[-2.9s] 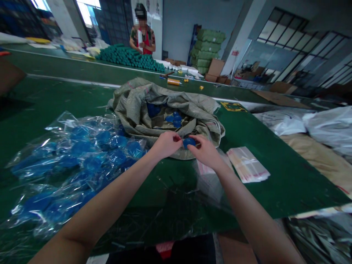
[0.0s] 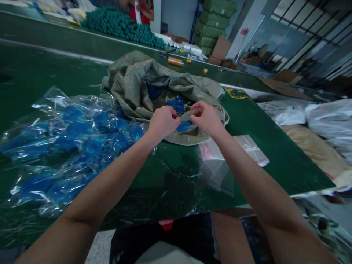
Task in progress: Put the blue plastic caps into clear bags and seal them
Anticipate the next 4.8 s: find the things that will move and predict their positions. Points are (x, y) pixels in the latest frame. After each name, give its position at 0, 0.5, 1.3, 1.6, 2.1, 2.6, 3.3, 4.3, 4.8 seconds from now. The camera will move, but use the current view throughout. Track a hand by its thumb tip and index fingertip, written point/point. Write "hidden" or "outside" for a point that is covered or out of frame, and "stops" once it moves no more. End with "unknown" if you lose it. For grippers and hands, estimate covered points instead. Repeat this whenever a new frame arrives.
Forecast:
blue plastic cap: (184, 125) (180, 130) (177, 148) (177, 146) (177, 145) (177, 142) (178, 142) stops
clear plastic bag: (184, 125) (180, 127) (178, 140) (178, 139) (178, 139) stops
left hand: (177, 118)/(175, 118) (178, 121)/(175, 120) (180, 128)/(175, 133) (178, 127)/(174, 132) (177, 125)/(173, 129) (175, 124)/(173, 129) (172, 132)/(170, 134) (172, 144)/(171, 144) (174, 142)/(172, 143)
right hand: (193, 117)/(190, 110) (190, 117)/(185, 109) (190, 122)/(191, 123) (187, 136)/(188, 135) (193, 131)/(191, 134) (189, 134)/(187, 132) (191, 132)/(189, 135) stops

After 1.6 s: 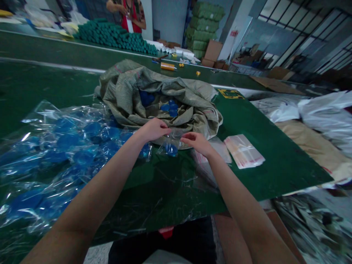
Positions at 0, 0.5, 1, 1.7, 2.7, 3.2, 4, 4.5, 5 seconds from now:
blue plastic cap: (172, 150) (171, 149) (172, 145) (172, 146) (174, 145) (175, 144) (176, 146) (178, 146) (178, 146)
clear plastic bag: (172, 143) (172, 142) (172, 140) (173, 141) (174, 143) (175, 140) (177, 144) (179, 144) (180, 144)
left hand: (171, 131)/(167, 136) (169, 129)/(167, 133) (168, 128)/(166, 133) (166, 136)/(164, 138) (166, 148)/(166, 148) (168, 146)/(167, 147) (185, 134)/(185, 134) stops
right hand: (181, 139)/(182, 138) (186, 134)/(185, 137) (182, 137)/(181, 135) (184, 135)/(183, 137) (186, 135)/(185, 137) stops

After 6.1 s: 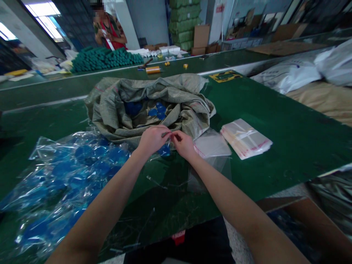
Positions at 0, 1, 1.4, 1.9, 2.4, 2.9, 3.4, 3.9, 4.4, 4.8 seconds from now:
left hand: (171, 134)/(171, 135) (149, 138)/(148, 138) (154, 143)/(156, 145) (153, 145)/(154, 142) (151, 145)/(153, 144) (152, 144)/(153, 143) (150, 145)/(153, 144) (149, 147)/(154, 148) stops
right hand: (172, 136)/(170, 138) (172, 134)/(172, 135) (169, 138)/(169, 136) (168, 140)/(170, 141) (169, 142)/(170, 141) (171, 143)/(171, 142) (173, 144)/(170, 145) (173, 143)/(169, 146) (170, 144)/(169, 145) (166, 149)/(170, 144)

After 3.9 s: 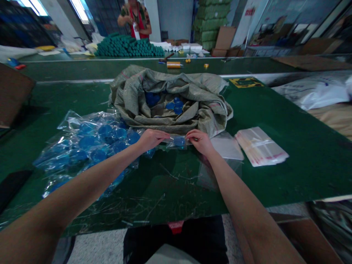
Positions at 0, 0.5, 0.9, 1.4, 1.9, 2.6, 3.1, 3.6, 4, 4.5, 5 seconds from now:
blue plastic cap: (179, 142) (179, 141) (179, 142) (178, 140) (176, 141) (171, 146) hidden hidden hidden hidden hidden
clear plastic bag: (177, 142) (178, 142) (176, 142) (177, 140) (175, 141) (170, 146) hidden hidden hidden hidden hidden
blue plastic cap: (170, 106) (170, 106) (170, 106) (170, 106) (170, 106) (170, 106) (170, 106) (170, 106) (170, 106) (172, 104) (175, 135)
clear plastic bag: hidden hidden hidden hidden hidden hidden hidden (227, 170) (219, 172) (227, 167) (220, 156)
left hand: (166, 138)/(170, 139) (165, 138)/(170, 138) (164, 138)/(171, 138) (175, 145)/(174, 136) (170, 145)/(170, 136) (165, 145)/(167, 139) (127, 128)/(130, 122) (218, 178)/(219, 175) (202, 137)/(201, 138) (175, 108)/(170, 104) (179, 140)/(176, 133)
right hand: (189, 138)/(185, 140) (187, 138)/(185, 139) (182, 142)/(185, 139) (180, 144)/(186, 138) (181, 147)/(182, 137) (176, 152)/(174, 138) (262, 100)/(249, 101) (291, 103)/(271, 110) (237, 181)/(234, 176) (249, 178)/(245, 175) (231, 167)/(231, 155)

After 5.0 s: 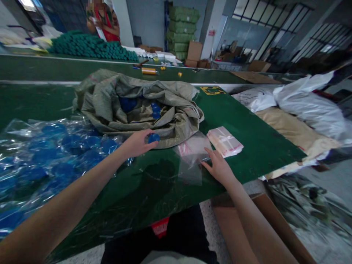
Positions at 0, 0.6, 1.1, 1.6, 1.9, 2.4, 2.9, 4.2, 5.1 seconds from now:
blue plastic cap: (153, 138) (131, 160) (129, 155) (141, 154) (155, 146) (156, 151) (158, 149) (158, 152) (156, 142)
clear plastic bag: (195, 153) (160, 139) (145, 145) (138, 148) (133, 152) (146, 156) (146, 157) (142, 157) (150, 155)
left hand: (157, 142)/(155, 136) (137, 167)/(143, 157) (131, 141)/(136, 147) (127, 135)/(133, 141) (130, 142)/(133, 150) (143, 152)/(145, 154) (138, 150)/(138, 154) (134, 153)/(130, 167) (147, 150)/(147, 155)
right hand: (204, 161)/(203, 151) (162, 142)/(165, 142) (147, 154)/(150, 149) (141, 160)/(141, 151) (150, 150)/(151, 140) (149, 150)/(148, 151) (154, 146)/(153, 148) (154, 150)/(152, 148) (157, 142)/(154, 132)

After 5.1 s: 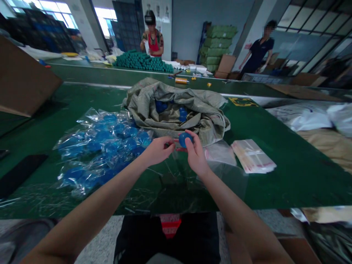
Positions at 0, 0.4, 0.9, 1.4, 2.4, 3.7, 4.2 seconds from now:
blue plastic cap: (185, 139) (192, 144) (189, 135) (192, 134) (195, 143) (197, 134) (194, 137)
clear plastic bag: (177, 150) (178, 148) (177, 138) (180, 135) (183, 138) (191, 141) (191, 141)
left hand: (175, 145)/(174, 150) (172, 149)/(171, 151) (172, 136)/(175, 133) (178, 130)/(178, 129) (181, 135)/(180, 138) (188, 139)/(186, 140) (187, 137)/(186, 139)
right hand: (186, 139)/(184, 131) (188, 144)/(184, 141) (181, 137)/(180, 135) (183, 134)/(181, 135) (189, 137)/(189, 142) (195, 138)/(201, 130) (192, 141)/(197, 137)

